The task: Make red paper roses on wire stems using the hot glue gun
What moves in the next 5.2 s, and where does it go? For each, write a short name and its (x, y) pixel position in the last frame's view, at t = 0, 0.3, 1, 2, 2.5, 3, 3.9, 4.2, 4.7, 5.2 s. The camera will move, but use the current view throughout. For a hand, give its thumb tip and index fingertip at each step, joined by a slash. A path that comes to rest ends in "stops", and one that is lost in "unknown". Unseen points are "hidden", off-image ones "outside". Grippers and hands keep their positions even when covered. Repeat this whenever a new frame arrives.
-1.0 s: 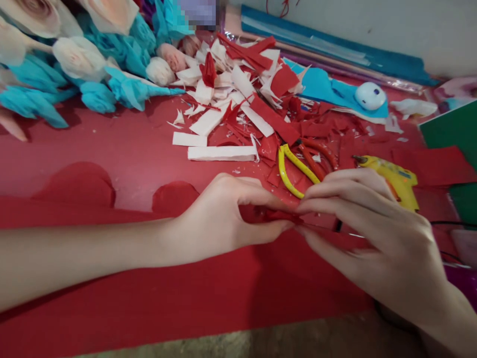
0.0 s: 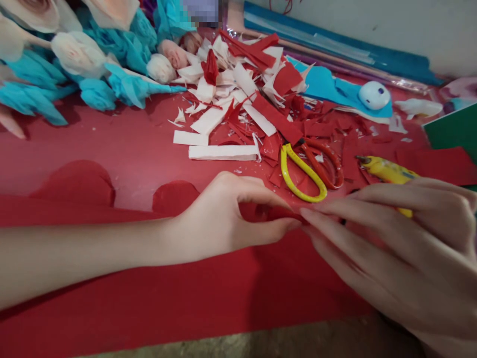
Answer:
red paper rosebud on wire stem: (279, 213) (280, 215) (276, 217) (276, 214) (277, 213) (276, 215) (269, 228) stops
left hand: (294, 224)/(301, 218) (295, 228)/(302, 221) (293, 230)/(302, 226) (295, 224)/(305, 228) (296, 223)/(305, 229) (294, 224)/(291, 227) (300, 239)/(300, 233) (298, 238)/(307, 232) (298, 239)/(298, 233) (300, 237)/(300, 233)
right hand: (344, 214)/(326, 218) (321, 233)/(308, 228) (325, 233)/(332, 210) (320, 227)/(319, 212) (348, 219)/(388, 179) (366, 191)/(351, 191) (343, 213)/(334, 222) (332, 231)/(322, 222) (388, 170)/(370, 169) (366, 179)/(368, 186)

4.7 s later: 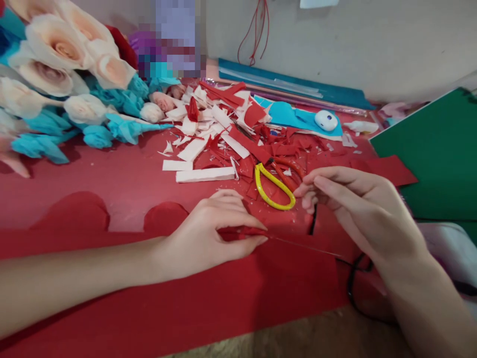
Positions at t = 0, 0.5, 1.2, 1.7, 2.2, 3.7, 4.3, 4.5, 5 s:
right hand: (317, 181)/(306, 182) (306, 188)/(310, 193) (296, 196)/(303, 200) (297, 186)/(303, 192) (299, 188)/(314, 203) (297, 189)/(291, 179) (297, 187)/(295, 175) (292, 192)/(298, 185) (297, 189)/(295, 179)

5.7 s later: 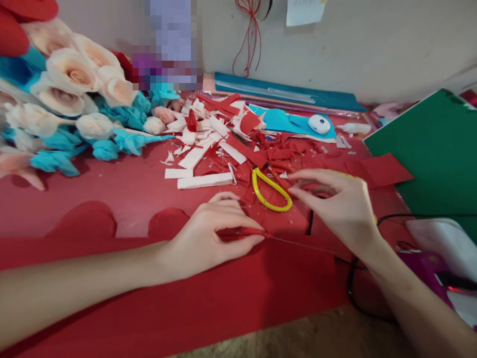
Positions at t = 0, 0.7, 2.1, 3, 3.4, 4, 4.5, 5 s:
red paper rosebud on wire stem: (243, 233) (255, 224) (259, 241) (264, 256) (265, 255) (259, 260) stops
left hand: (261, 236)/(264, 236) (261, 232)/(267, 224) (282, 271)/(311, 258) (283, 283)/(315, 264) (284, 283)/(312, 260) (283, 297)/(312, 270) (282, 295)/(306, 271) (281, 289)/(304, 265)
right hand: (292, 189)/(291, 183) (285, 236)/(276, 240) (293, 273)/(275, 277) (286, 269)/(278, 299) (289, 262)/(280, 293) (315, 271)/(298, 274) (301, 278)/(292, 271) (317, 283)/(303, 282)

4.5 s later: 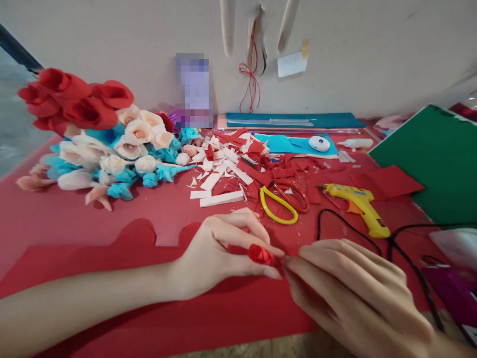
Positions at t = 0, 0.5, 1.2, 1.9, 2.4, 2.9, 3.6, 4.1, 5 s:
red paper rosebud on wire stem: (262, 256) (261, 253) (261, 243) (239, 205) (248, 209) (246, 288) (231, 317) (232, 310) (305, 149)
left hand: (279, 279)/(292, 258) (278, 276)/(291, 255) (276, 263)/(290, 245) (257, 224)/(268, 208) (262, 222)/(266, 223) (251, 219)/(279, 220) (270, 251)/(278, 261) (270, 272)/(281, 274) (235, 203)/(238, 212)
right hand: (296, 271)/(287, 264) (304, 270)/(294, 270) (303, 206)/(299, 214) (296, 211)/(298, 223) (267, 248)/(261, 231) (264, 235)/(255, 237) (247, 257)/(243, 262) (251, 254)/(258, 267) (292, 186)/(275, 197)

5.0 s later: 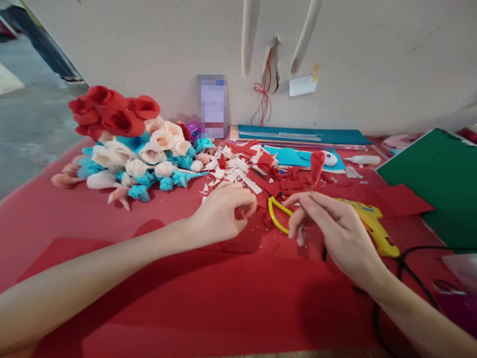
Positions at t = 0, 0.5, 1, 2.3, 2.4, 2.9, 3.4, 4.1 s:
red paper rosebud on wire stem: (317, 167) (312, 168) (301, 173) (298, 176) (296, 178) (278, 187) (270, 244) (283, 231)
red paper petal: hidden hidden (236, 243) (237, 244) (238, 240) (262, 222) (271, 213) (270, 215)
left hand: (246, 211)/(249, 220) (260, 219)/(270, 214) (240, 246)/(242, 254) (239, 242)/(242, 244) (241, 235)/(246, 238) (263, 228)/(274, 216) (271, 214)/(268, 212) (267, 216)/(270, 219)
right hand: (303, 199)/(287, 209) (300, 198)/(286, 212) (292, 202)/(282, 218) (289, 204)/(279, 220) (286, 205)/(275, 222) (264, 229)/(265, 229) (286, 218)/(279, 221) (278, 246)/(272, 256)

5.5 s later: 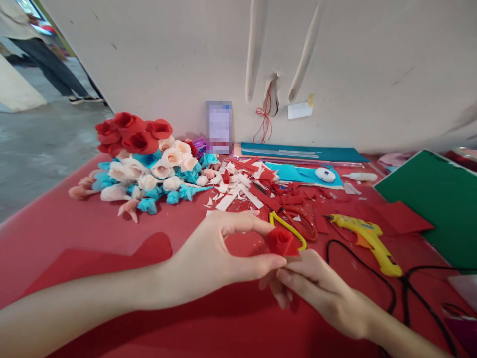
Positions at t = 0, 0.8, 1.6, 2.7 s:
red paper rosebud on wire stem: (282, 240) (279, 246) (283, 228) (298, 239)
red paper petal: (277, 246) (281, 250) (289, 231) (289, 237)
left hand: (278, 256)/(285, 248) (279, 256)/(287, 250) (244, 189)/(242, 207) (263, 226)/(275, 207)
right hand: (276, 272)/(268, 300) (280, 260)/(273, 265) (284, 243)/(284, 264) (287, 249)/(283, 261)

